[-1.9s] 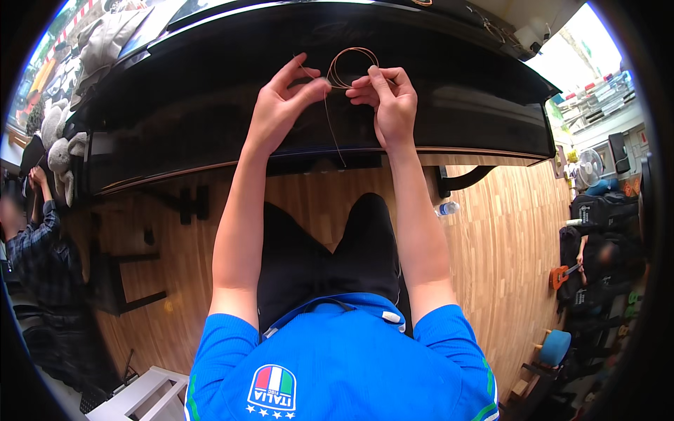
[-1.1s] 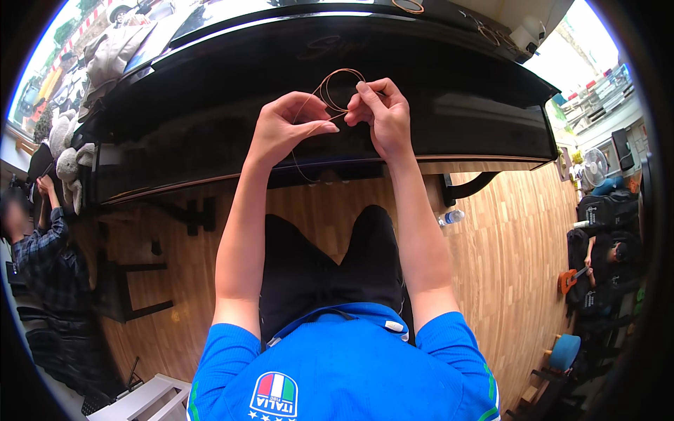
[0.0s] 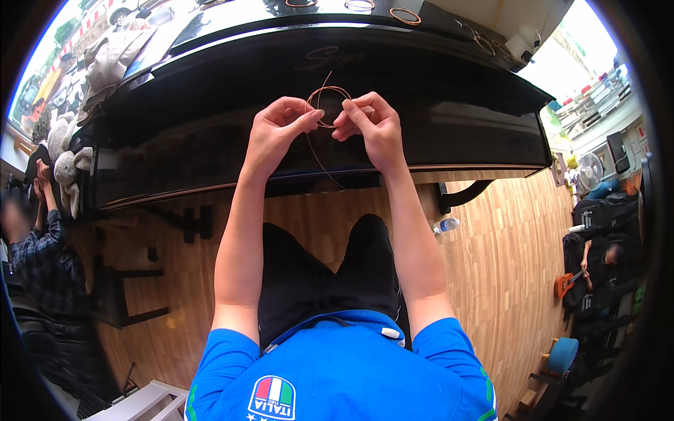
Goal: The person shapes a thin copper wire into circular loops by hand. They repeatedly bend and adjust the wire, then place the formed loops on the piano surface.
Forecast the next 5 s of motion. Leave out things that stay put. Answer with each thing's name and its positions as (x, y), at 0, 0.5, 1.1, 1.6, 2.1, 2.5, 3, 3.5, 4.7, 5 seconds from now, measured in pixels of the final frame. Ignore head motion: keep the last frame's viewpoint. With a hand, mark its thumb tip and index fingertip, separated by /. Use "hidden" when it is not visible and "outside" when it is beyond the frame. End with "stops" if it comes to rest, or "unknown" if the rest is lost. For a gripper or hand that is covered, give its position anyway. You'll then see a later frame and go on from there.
left hand: (316, 114)/(312, 108) (315, 106)/(310, 87) (302, 105)/(310, 97) (312, 123)/(318, 120) (314, 122)/(315, 111) (315, 129)/(324, 123) (306, 108)/(312, 100) (306, 106)/(300, 89) (300, 99)/(306, 95) (297, 99)/(303, 96)
right hand: (349, 104)/(347, 110) (352, 101)/(350, 106) (360, 97)/(356, 102) (347, 104)/(345, 111) (344, 106)/(344, 110) (343, 105)/(343, 109) (338, 110)/(336, 109) stops

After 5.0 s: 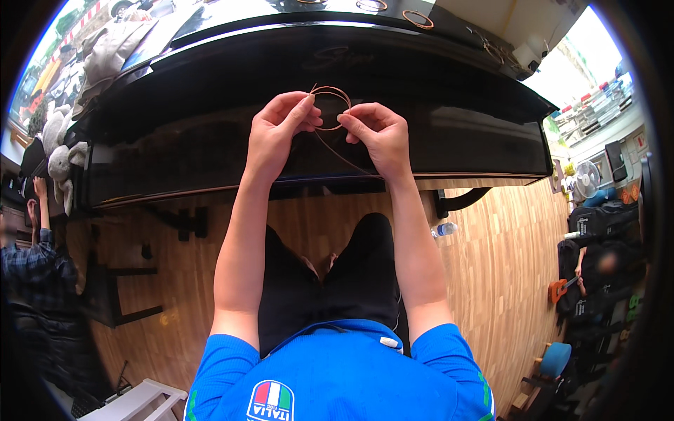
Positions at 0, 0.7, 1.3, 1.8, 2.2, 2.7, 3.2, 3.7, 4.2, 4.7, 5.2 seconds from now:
coiled copper wire: (330, 108) (324, 100) (319, 103) (332, 117) (332, 117) (330, 115) (327, 117) (331, 134) (332, 127) (330, 119) (333, 130)
left hand: (305, 99)/(311, 96) (301, 96)/(306, 91) (303, 96)/(307, 92) (320, 105)/(320, 102) (321, 107)/(321, 103) (316, 104)/(319, 98) (315, 107)/(320, 100) (329, 118)/(330, 114) (328, 114)/(329, 110) (321, 111)/(321, 107) (321, 115)/(329, 114)
right hand: (344, 116)/(345, 111) (331, 164)/(324, 155) (380, 98)/(367, 92) (350, 130)/(346, 108) (343, 103)/(342, 92) (396, 95)/(384, 89) (347, 112)/(340, 109) (337, 124)/(340, 109) (380, 99)/(376, 86) (341, 121)/(341, 110) (337, 122)/(340, 106)

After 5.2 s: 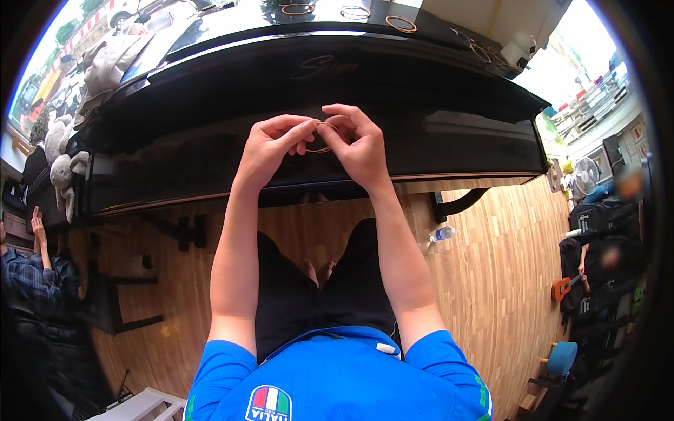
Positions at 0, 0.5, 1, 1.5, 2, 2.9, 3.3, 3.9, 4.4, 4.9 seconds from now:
left hand: (307, 123)/(316, 122) (308, 119)/(315, 114) (315, 125)/(318, 122) (312, 122)/(315, 119) (309, 119)/(311, 115) (309, 124)/(313, 113) (305, 119)/(312, 112) (291, 110)/(290, 101) (306, 118)/(307, 107) (304, 123)/(309, 106)
right hand: (323, 129)/(325, 114) (333, 122)/(330, 113) (334, 116)/(333, 115) (340, 112)/(348, 96) (332, 121)/(330, 110) (334, 118)/(330, 109) (331, 120)/(326, 113) (331, 121)/(326, 118) (336, 118)/(331, 112) (338, 116)/(333, 113)

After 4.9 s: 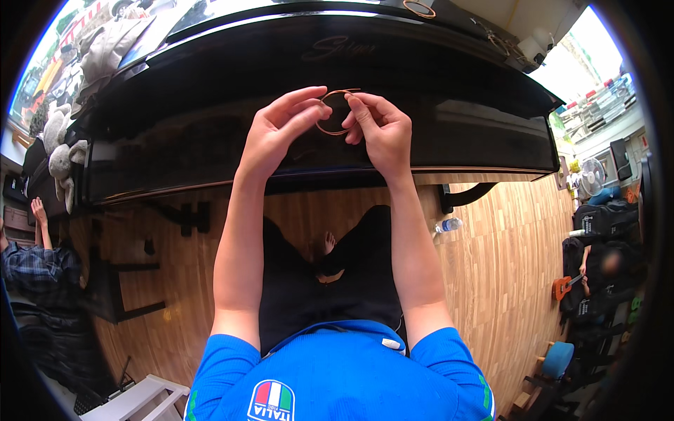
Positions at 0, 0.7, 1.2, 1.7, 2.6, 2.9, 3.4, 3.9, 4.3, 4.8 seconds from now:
coiled copper wire: (336, 112) (339, 106) (336, 110) (294, 3) outside stops
left hand: (315, 108)/(321, 89) (311, 96)/(320, 89) (314, 104)/(316, 96) outside (327, 98)/(314, 107) (323, 99)/(318, 95) (319, 100)/(319, 93) (320, 98)/(316, 92) (319, 99)/(313, 86) (320, 96)/(316, 86)
right hand: (352, 101)/(346, 97) (354, 99)/(356, 83) (356, 98)/(356, 88) (376, 91)/(364, 90) (340, 101)/(342, 105) (332, 93)/(338, 100) (331, 103)/(334, 103) (331, 105)/(331, 90) (332, 105)/(336, 73) (333, 105)/(336, 89)

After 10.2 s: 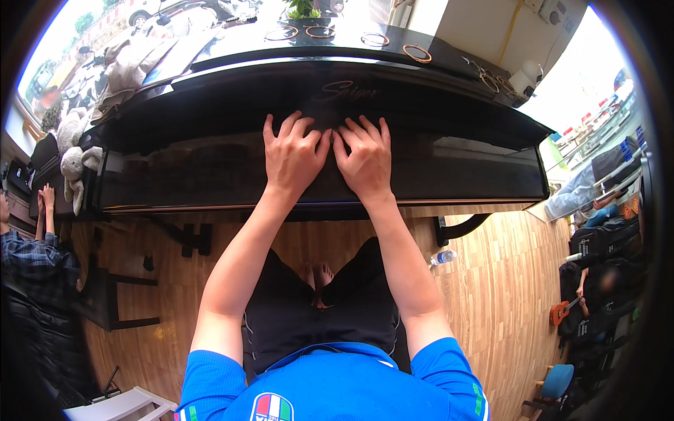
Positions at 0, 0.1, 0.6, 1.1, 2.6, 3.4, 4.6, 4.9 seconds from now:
coiled copper wire: (417, 53) (417, 53) (417, 53) (417, 53) (417, 53) (416, 53) (333, 136) (334, 133)
right hand: (337, 137)/(344, 126) (337, 137)/(343, 127) (336, 138)/(343, 130) (337, 137)/(344, 129) (339, 137)/(344, 134) (406, 58)/(415, 48) (350, 134)/(347, 134) (350, 133)/(348, 137)

